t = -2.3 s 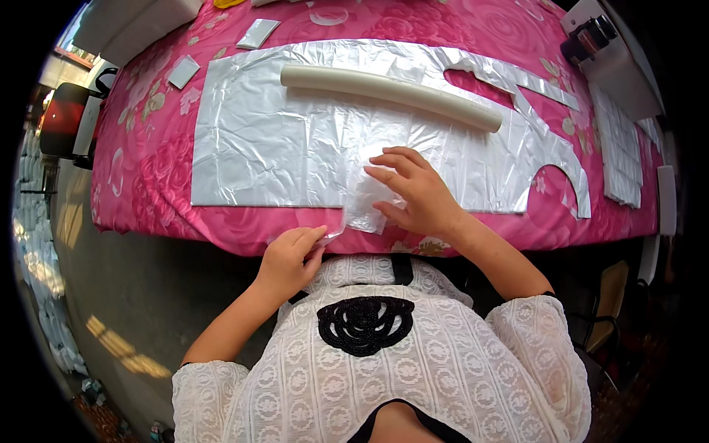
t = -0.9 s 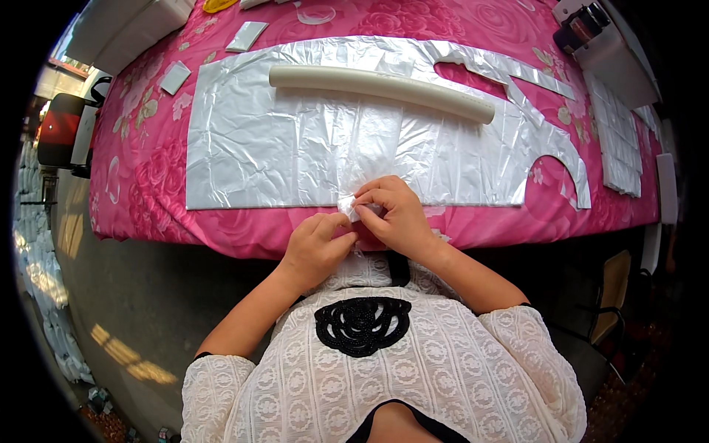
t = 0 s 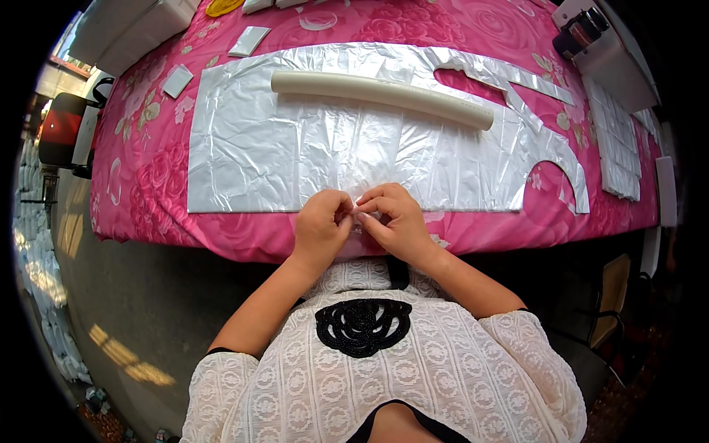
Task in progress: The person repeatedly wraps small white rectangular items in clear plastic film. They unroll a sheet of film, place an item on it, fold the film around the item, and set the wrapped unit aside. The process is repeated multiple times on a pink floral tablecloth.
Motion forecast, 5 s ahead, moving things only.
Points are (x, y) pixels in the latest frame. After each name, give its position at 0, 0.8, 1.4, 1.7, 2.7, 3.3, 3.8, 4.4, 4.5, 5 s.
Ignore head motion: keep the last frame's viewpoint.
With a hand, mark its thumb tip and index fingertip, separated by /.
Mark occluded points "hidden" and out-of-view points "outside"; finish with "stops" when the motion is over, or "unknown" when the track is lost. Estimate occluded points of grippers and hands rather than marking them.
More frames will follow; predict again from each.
folded translucent white plastic sheet: (363, 177) (365, 177) (363, 177) (364, 176) (384, 192) (387, 190) (385, 138) stops
left hand: (349, 215)/(347, 206) (349, 219)/(353, 202) (339, 219)/(346, 202) (336, 237)/(349, 215) (360, 248)/(374, 236) (360, 210)/(377, 189) (371, 162)/(364, 131) (396, 194)/(384, 147) (393, 190)/(384, 147) (371, 164)/(382, 139)
right hand: (363, 215)/(362, 211) (365, 219)/(361, 215) (360, 225)/(359, 218) (360, 226)/(359, 217) (389, 215)/(371, 193) (400, 206)/(388, 187) (396, 159)/(401, 170) (403, 173)/(408, 147) (405, 174)/(402, 146) (415, 162)/(392, 134)

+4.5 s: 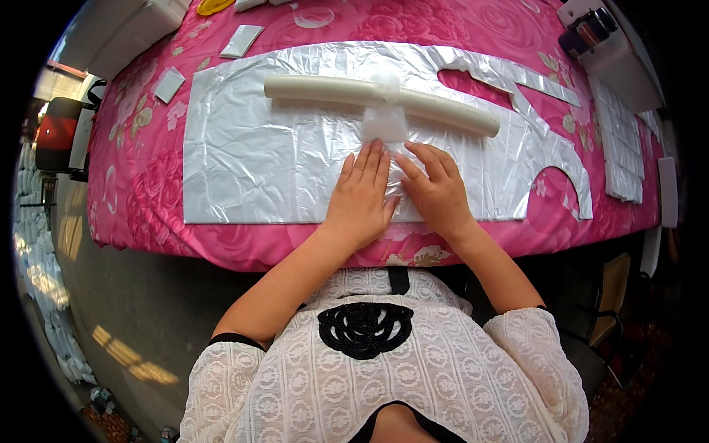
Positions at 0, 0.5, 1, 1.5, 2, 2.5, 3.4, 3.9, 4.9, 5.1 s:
folded translucent white plastic sheet: (385, 142) (387, 140) (391, 207) (383, 173) (392, 180) (387, 170) (399, 174) (400, 172) (315, 218) (292, 255)
left hand: (393, 197)/(384, 153) (371, 170)/(381, 144) (373, 232)/(388, 206) (375, 179)/(350, 142) (395, 200)/(407, 161) (397, 215)/(406, 175) (419, 211)/(395, 143) (410, 203)/(391, 140) (316, 272)/(325, 269) (310, 266)/(319, 266)
right hand: (406, 181)/(403, 153) (417, 168)/(392, 139) (412, 224)/(396, 215) (398, 177)/(404, 183) (399, 172)/(403, 185) (403, 174)/(405, 188) (402, 168)/(407, 187) (400, 186)/(408, 184) (310, 243)/(307, 199) (298, 286)/(284, 241)

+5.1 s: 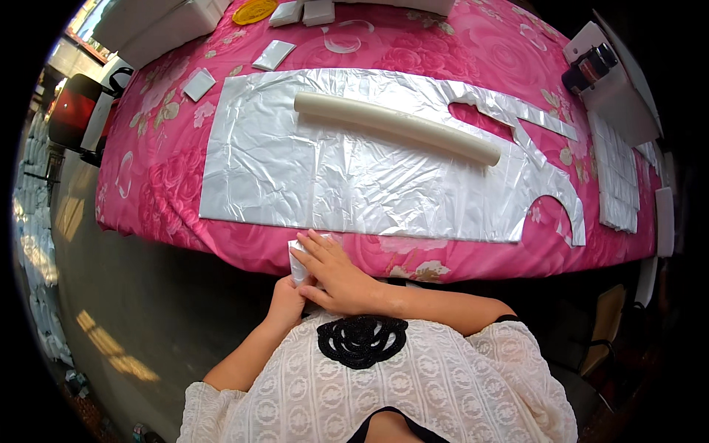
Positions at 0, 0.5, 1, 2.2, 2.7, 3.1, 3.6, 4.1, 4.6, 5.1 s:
folded translucent white plastic sheet: (300, 261) (317, 232) (300, 216) (307, 235) (310, 236) (316, 244) (338, 241) (367, 192) (373, 199) (369, 206)
left hand: (316, 274)/(324, 275) (313, 248)/(320, 230) (293, 228)/(310, 221) (298, 233)/(304, 202) (291, 225)/(298, 195) (289, 213)/(314, 204) (296, 222)/(347, 218) (369, 273)/(369, 228) (362, 290)/(363, 249) (359, 285)/(373, 247)
right hand: (303, 290)/(295, 246) (326, 230)/(315, 203) (329, 224)/(321, 200) (325, 282)/(307, 263) (343, 226)/(329, 219) (339, 243)/(330, 226) (346, 235)/(339, 197) (384, 206)/(392, 171) (364, 263)/(349, 231) (385, 180)/(381, 150)

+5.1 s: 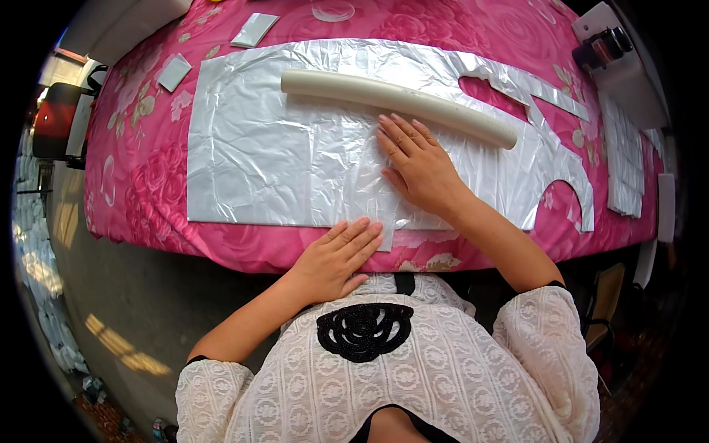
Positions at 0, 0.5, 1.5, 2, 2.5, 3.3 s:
folded translucent white plastic sheet: (372, 194) (380, 181) (378, 195) (379, 224) (375, 203) (379, 187)
left hand: (365, 278)/(378, 237) (392, 253)/(392, 201) (352, 249)/(370, 209) (353, 250)/(373, 231) (358, 230)/(360, 214) (394, 216)/(378, 155)
right hand: (388, 164)/(382, 131) (406, 142)/(404, 129) (398, 224)/(378, 206) (398, 242)/(383, 227) (395, 215)/(393, 206) (387, 189)/(393, 200)

